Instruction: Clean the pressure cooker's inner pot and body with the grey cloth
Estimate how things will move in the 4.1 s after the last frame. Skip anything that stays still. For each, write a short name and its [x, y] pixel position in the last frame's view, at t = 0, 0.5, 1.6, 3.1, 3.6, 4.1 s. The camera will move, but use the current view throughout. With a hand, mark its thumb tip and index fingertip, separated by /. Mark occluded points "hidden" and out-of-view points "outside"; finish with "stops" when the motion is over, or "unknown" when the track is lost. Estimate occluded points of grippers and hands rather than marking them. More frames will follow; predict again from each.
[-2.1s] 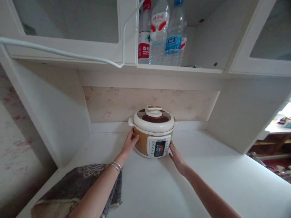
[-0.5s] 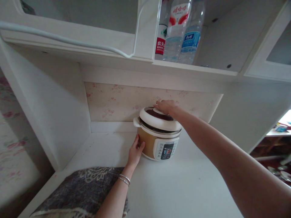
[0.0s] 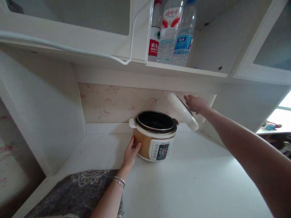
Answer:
white and brown pressure cooker lid: [183, 111] hidden [191, 140] [198, 143] stops
gold inner pot with black interior: [155, 122] [155, 122] [155, 122] [160, 121] [161, 120] [162, 117]
left hand: [139, 143]/[134, 135] [140, 142]/[134, 136] [140, 142]/[134, 136] [146, 122]/[146, 119] [149, 119]/[147, 117] [149, 109]/[146, 107]

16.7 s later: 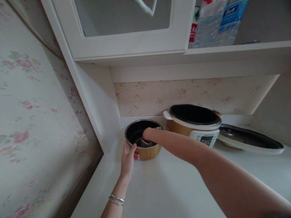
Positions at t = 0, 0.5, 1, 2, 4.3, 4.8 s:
grey patterned cloth: hidden hidden hidden [181, 161] hidden [162, 150]
left hand: [136, 144]/[130, 139] [136, 144]/[129, 139] [136, 144]/[129, 140] [135, 147]/[132, 142] [144, 151]/[141, 145] [133, 141]/[135, 139]

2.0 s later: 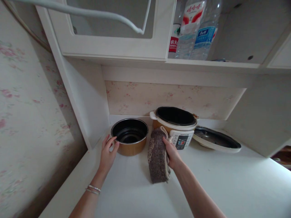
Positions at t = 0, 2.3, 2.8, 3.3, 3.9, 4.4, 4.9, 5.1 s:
grey patterned cloth: [158, 156] hidden [144, 146] [145, 146] [145, 146] [147, 146] [146, 146] [148, 144]
left hand: [118, 142]/[116, 137] [125, 146]/[124, 140] [117, 136]/[119, 135] [119, 139]/[121, 133] [118, 141]/[121, 135] [125, 148]/[128, 142] [111, 138]/[114, 134] [122, 144]/[122, 139]

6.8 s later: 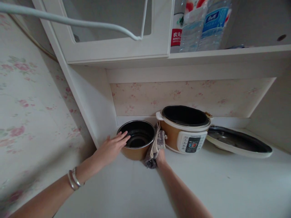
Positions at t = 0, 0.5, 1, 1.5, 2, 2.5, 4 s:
grey patterned cloth: [155, 148] [154, 148] [154, 148] [154, 147] [155, 147] [154, 146] [147, 158]
left hand: [123, 144]/[130, 138] [133, 148]/[135, 142] [126, 137]/[126, 134] [124, 138]/[126, 134] [130, 139]/[133, 135] [134, 143]/[134, 140] [153, 155]/[148, 150]

